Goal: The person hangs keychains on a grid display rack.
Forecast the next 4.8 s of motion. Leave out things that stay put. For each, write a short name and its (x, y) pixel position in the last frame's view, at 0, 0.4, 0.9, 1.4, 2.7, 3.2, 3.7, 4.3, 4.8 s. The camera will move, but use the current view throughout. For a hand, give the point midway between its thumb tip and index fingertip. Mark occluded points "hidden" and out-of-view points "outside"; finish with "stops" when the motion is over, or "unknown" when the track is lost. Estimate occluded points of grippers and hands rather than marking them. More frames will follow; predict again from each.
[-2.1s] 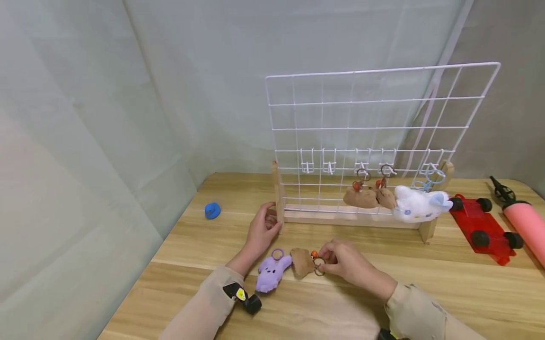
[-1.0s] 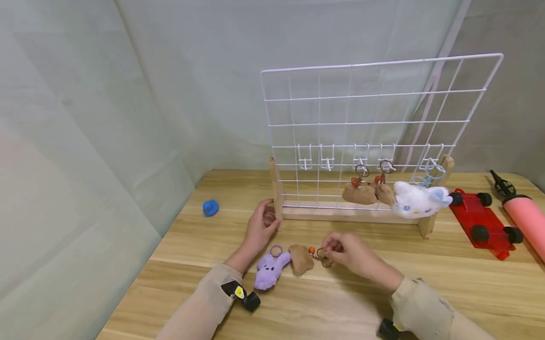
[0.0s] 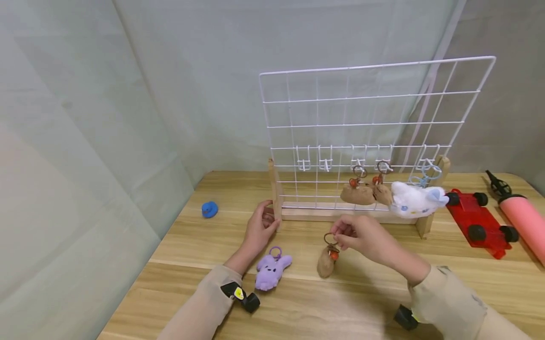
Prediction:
brown plush keychain with orange bead: (326, 263) (328, 242) (330, 224) (330, 207) (323, 199) stops
right hand: (325, 237) (328, 222) (327, 199) (325, 179) (323, 170) (327, 173) (321, 170) (306, 198) (287, 230)

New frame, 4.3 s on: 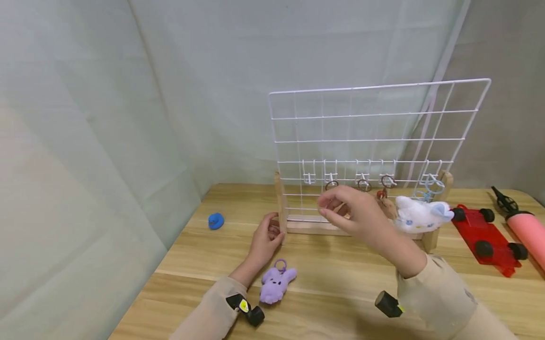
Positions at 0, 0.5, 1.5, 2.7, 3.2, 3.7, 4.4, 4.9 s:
purple plush keychain: (276, 285) (276, 285) (277, 284) (276, 284) (277, 284) (281, 285) (289, 268) (290, 258)
right hand: (311, 209) (292, 240) (272, 263) (272, 264) (277, 260) (281, 255) (282, 245) (286, 234)

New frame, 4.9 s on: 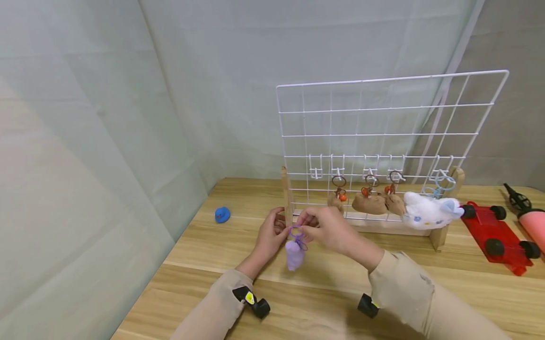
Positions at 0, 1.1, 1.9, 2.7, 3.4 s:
purple plush keychain: (295, 253) (309, 211) (316, 197) stops
right hand: (291, 229) (306, 188) (310, 175) stops

